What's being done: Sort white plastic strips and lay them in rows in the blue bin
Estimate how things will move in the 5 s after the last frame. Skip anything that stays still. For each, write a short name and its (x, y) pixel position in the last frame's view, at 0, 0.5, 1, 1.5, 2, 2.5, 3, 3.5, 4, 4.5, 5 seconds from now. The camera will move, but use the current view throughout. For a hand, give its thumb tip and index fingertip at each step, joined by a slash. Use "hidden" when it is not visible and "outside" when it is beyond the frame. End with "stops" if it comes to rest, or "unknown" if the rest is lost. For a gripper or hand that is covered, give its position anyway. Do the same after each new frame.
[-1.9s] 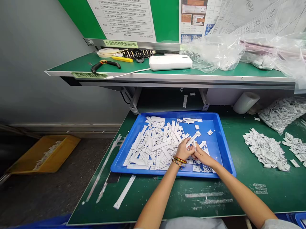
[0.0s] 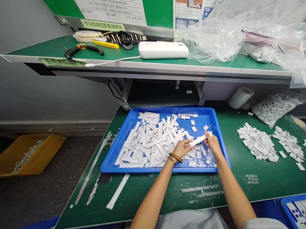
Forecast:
small bunch of white plastic strips: (210, 135) (203, 142) (204, 138) (203, 138) (198, 142) (203, 138) (193, 145) (242, 163) (250, 165) (197, 145) (197, 147)
white plastic strip with cutouts: (185, 116) (185, 116) (185, 116) (185, 116) (185, 116) (185, 116) (185, 116) (185, 116) (190, 112) (190, 141) (193, 141)
left hand: (194, 147)/(193, 142) (182, 139)/(182, 137) (181, 139)/(182, 137) (187, 141)/(189, 140) (185, 141)/(185, 138) (187, 140)/(186, 136) (183, 145)/(191, 138) (183, 127)/(189, 122) (188, 115)/(189, 116) (189, 132)/(192, 131) (194, 138)/(194, 134)
right hand: (205, 131)/(206, 139) (201, 144)/(204, 145) (200, 138)/(203, 142) (197, 138)/(196, 140) (193, 145)/(189, 141) (198, 136)/(194, 141) (191, 147)/(190, 147) (250, 151)/(246, 152) (243, 162)/(240, 165) (188, 146)/(188, 146) (191, 150)/(188, 147)

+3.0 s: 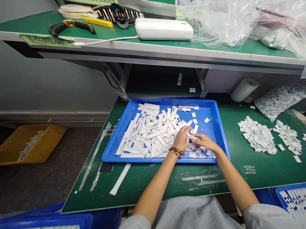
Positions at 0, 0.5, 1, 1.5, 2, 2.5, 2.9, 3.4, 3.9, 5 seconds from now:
small bunch of white plastic strips: (194, 137) (242, 155) (250, 158) (198, 138) (198, 139) (200, 139) (199, 141) (201, 145) (202, 146) (227, 146)
white plastic strip with cutouts: (186, 109) (186, 109) (193, 102) (197, 131) (199, 134) (202, 147) hidden hidden hidden hidden
left hand: (184, 137)/(191, 131) (184, 119)/(190, 115) (189, 108)/(191, 109) (191, 124)/(194, 124) (195, 131)/(196, 127) (197, 138)/(201, 129) (199, 140)/(199, 129) (201, 141)/(201, 132) (198, 141)/(199, 132) (160, 137)/(152, 129)
right hand: (192, 139)/(191, 140) (251, 144)/(246, 145) (243, 154)/(240, 157) (189, 139)/(189, 139) (193, 142)/(189, 140) (195, 144)/(194, 141) (197, 146)/(197, 138) (198, 148)/(198, 138) (202, 149)/(202, 142) unknown

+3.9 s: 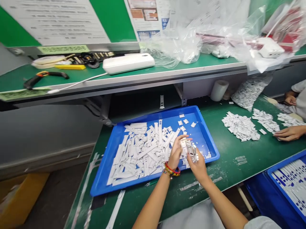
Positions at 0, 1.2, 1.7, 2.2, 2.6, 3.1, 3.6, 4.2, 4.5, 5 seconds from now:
small bunch of white plastic strips: (191, 150) (211, 145) stops
white plastic strip with square holes: hidden hidden hidden (144, 128) (152, 131) (153, 130) (152, 128) (156, 133) stops
white plastic strip with square holes: hidden hidden hidden (173, 124) (167, 124) (165, 129) (166, 132) stops
left hand: (183, 146)/(183, 138) (152, 152)/(143, 146) (155, 134)/(155, 133) (146, 130)/(148, 128) (153, 129)/(155, 126) (155, 130)/(158, 124) (155, 127)/(157, 126) (158, 128)/(160, 128) (158, 129)/(161, 128) (159, 131)/(163, 127)

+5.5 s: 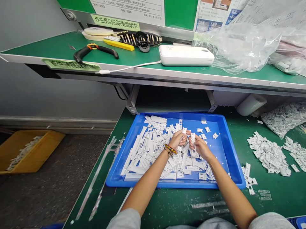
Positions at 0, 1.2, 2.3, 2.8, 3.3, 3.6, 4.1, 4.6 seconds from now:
white plastic strip with square holes: (183, 135) (183, 137) (193, 140) (195, 142) (195, 142) (194, 144) (192, 144) (185, 150)
thick bunch of white plastic strips: hidden hidden (207, 143) (207, 141) (205, 141) (202, 144) (200, 144) (197, 143)
left hand: (188, 134)/(189, 133) (183, 141)/(184, 138) (191, 142)/(193, 139) (195, 139)/(191, 146) (196, 138)/(191, 145) (197, 140)/(192, 147) (196, 143)/(193, 148) (191, 141)/(189, 147)
right hand: (194, 144)/(189, 138) (245, 169)/(246, 161) (206, 141)/(204, 141) (207, 135)/(206, 136) (205, 135)/(202, 136) (201, 138)/(197, 137) (196, 143)/(194, 142) (197, 144)/(195, 142)

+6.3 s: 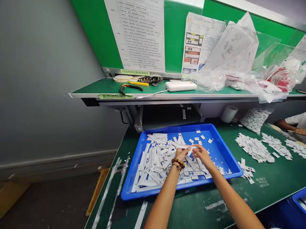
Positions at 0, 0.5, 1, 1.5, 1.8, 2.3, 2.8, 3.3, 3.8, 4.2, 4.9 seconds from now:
thick bunch of white plastic strips: (193, 149) (201, 146) (212, 143) (206, 148) (207, 147) (203, 144) (203, 147) (205, 144) (206, 142) (207, 142) (211, 144)
long white plastic strip: hidden hidden hidden hidden hidden hidden hidden hidden (191, 140) (202, 150) hidden
left hand: (191, 146)/(190, 148) (196, 152)/(195, 152) (196, 162)/(201, 160) (192, 153)/(196, 150) (196, 152)/(198, 150) (202, 152)/(202, 150) (199, 148)/(198, 149) (192, 141)/(190, 142) (190, 143)/(191, 144) (203, 150)/(203, 151) (180, 143)/(178, 144)
right hand: (194, 148)/(193, 146) (205, 142)/(204, 142) (209, 144)/(208, 141) (204, 151)/(204, 150) (201, 148)/(201, 149) (203, 143)/(200, 145) (203, 145)/(201, 145) (202, 146)/(204, 147) (202, 144)/(205, 146) (203, 142)/(205, 146) (208, 139)/(209, 142)

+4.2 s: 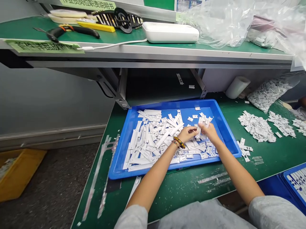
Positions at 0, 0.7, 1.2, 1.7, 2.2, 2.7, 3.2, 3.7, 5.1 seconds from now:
thick bunch of white plastic strips: (204, 122) (209, 124) (205, 121) (204, 121) (194, 128) (200, 123) (211, 120) (206, 121) (191, 130)
long white plastic strip: hidden hidden (187, 119) (194, 126) hidden hidden hidden hidden hidden
long white plastic strip: hidden hidden hidden hidden hidden (177, 111) (188, 124) (187, 122) hidden
left hand: (199, 131)/(198, 132) (173, 122)/(170, 122) (183, 120)/(179, 122) (195, 130)/(192, 127) (190, 124)/(190, 129) (175, 119)/(174, 117) (184, 127)/(185, 126) (185, 128)/(185, 125) (179, 116)/(192, 124)
right hand: (199, 122)/(202, 127) (205, 119)/(206, 122) (198, 125)/(200, 124) (202, 120)/(202, 123) (190, 135)/(191, 130) (195, 127)/(199, 127) (202, 121)/(205, 123) (199, 123)/(203, 123) (187, 135)/(190, 128)

